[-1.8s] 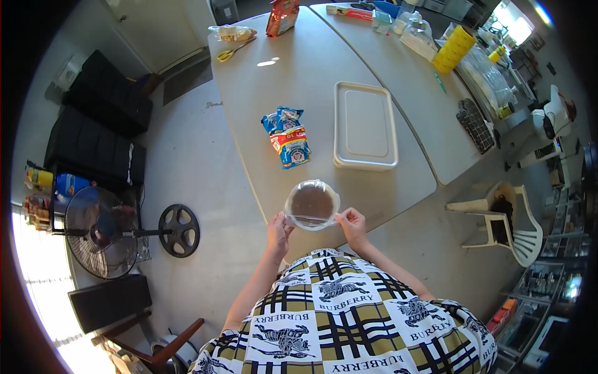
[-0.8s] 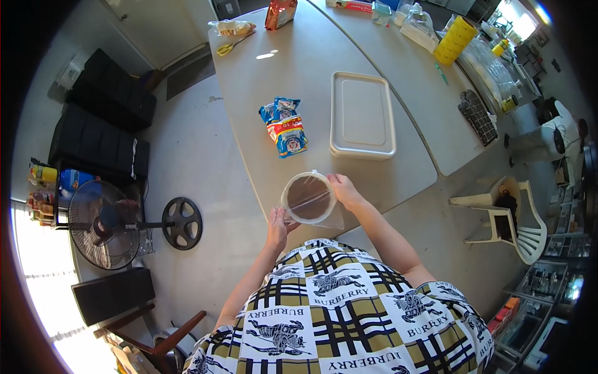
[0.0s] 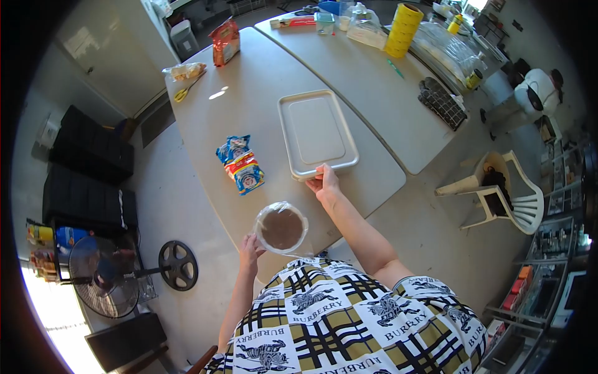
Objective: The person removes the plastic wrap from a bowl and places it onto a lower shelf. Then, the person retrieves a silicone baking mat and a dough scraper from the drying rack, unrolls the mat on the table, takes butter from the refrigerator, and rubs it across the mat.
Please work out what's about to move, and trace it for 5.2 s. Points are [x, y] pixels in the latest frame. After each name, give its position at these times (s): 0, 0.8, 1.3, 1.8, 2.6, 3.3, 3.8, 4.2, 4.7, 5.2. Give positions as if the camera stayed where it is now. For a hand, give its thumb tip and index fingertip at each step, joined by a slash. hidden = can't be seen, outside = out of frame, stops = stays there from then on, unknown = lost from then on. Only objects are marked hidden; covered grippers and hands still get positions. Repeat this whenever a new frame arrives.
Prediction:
white bowl of brown mixture: [281, 228] [281, 228] [281, 228] [281, 228] [284, 221] [291, 210] stops
rectangular lidded plastic container: [317, 133] [427, 117] stops
blue snack packet bundle: [240, 165] [240, 165] [240, 165] [296, 140] [395, 131] stops
left hand: [253, 234]/[256, 233] [259, 239]/[258, 241] [260, 237]/[260, 240] [262, 242]/[260, 244] [246, 226]/[251, 225] [242, 220]/[249, 222] [295, 201]/[290, 200] [295, 206]/[291, 203] [293, 202]/[289, 201] [297, 210]/[291, 206]
right hand: [317, 165]/[316, 169] [443, 142]/[439, 147] [255, 179]/[260, 147] [296, 156]/[301, 130] [293, 202]/[286, 197] [300, 204]/[296, 205] [299, 199]/[297, 197] stops

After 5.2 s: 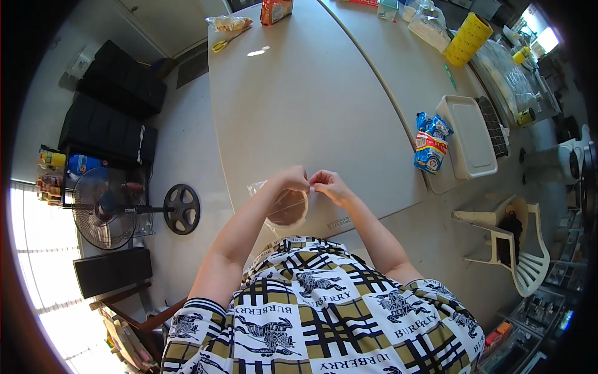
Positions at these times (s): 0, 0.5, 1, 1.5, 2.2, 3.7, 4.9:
clear plastic wrap: [288, 207] [288, 207] [287, 206] [287, 205] [269, 195] [271, 193] [271, 190]
left hand: [305, 193]/[301, 186] [305, 196]/[304, 191] [306, 190]/[301, 189] [303, 190]/[301, 189] [309, 215]/[306, 179] [303, 205]/[302, 204] [308, 203]/[303, 192]
right hand: [311, 186]/[311, 180] [313, 200]/[311, 192] [308, 192]/[313, 187] [311, 191]/[313, 184] [309, 198]/[304, 190] [305, 208]/[315, 199] [308, 204]/[312, 197]

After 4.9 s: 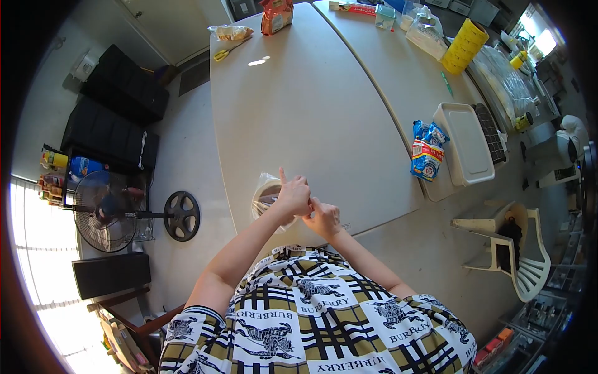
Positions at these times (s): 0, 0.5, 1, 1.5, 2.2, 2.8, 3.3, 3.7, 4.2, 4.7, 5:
clear plastic wrap: [268, 197] [269, 196] [280, 207] [281, 207] [282, 207] [279, 207] [279, 205] [272, 199] [279, 202] [282, 208] [276, 205]
left hand: [305, 210]/[300, 199] [305, 207]/[301, 203] [309, 203]/[301, 200] [307, 204]/[303, 200] [311, 203]/[304, 201] [308, 204]/[303, 203] [310, 207]/[306, 202] [309, 207]/[307, 202] [306, 229]/[311, 220] [264, 229]/[264, 232] [247, 210]/[250, 211]
right hand: [305, 211]/[308, 205] [310, 207]/[315, 200] [308, 205]/[308, 196] [312, 205]/[316, 196] [309, 206]/[312, 198] [315, 203]/[316, 198] [319, 198]/[319, 196] [320, 204]/[319, 200] [305, 209]/[307, 212] [310, 205]/[312, 208] [295, 181]/[296, 185]

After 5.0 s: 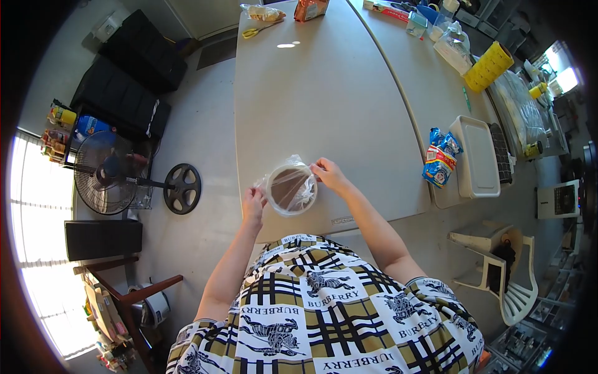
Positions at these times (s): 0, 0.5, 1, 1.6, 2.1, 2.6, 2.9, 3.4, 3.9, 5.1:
white bowl of brown mixture: [292, 190] [292, 190] [292, 190] [276, 215] [313, 259] [344, 367] outside outside outside outside
clear plastic wrap: [288, 186] [293, 189] [282, 199] [276, 209] [278, 212] [325, 311] [340, 354] outside outside hidden
left hand: [257, 187]/[259, 189] [268, 158]/[274, 162] [263, 174]/[267, 179] [253, 203]/[253, 202] [259, 209]/[257, 205] [337, 311]/[336, 310] [340, 360]/[352, 355] outside outside outside
right hand: [311, 165]/[311, 170] [287, 156]/[289, 160] [299, 215]/[299, 224] [294, 226]/[292, 237] [326, 280]/[318, 283] outside/[334, 373] outside outside outside outside

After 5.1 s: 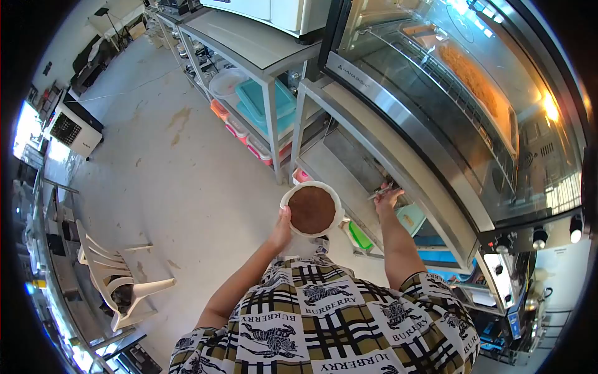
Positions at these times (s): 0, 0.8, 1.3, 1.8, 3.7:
white bowl of brown mixture: [311, 209] [308, 202] [327, 236] [360, 167] hidden
clear plastic wrap: hidden hidden [291, 253] [257, 260] [370, 204]
silver microwave door: [358, 163] [345, 173] [330, 167] [330, 167] hidden
left hand: [283, 206]/[289, 201] [278, 199]/[289, 195] [306, 221]/[306, 216] [257, 236]/[257, 235] [380, 187]/[374, 182]
right hand: [402, 188]/[383, 186] [367, 210]/[347, 206] [342, 247]/[340, 251] [364, 177]/[363, 179] [366, 347]/[366, 344]

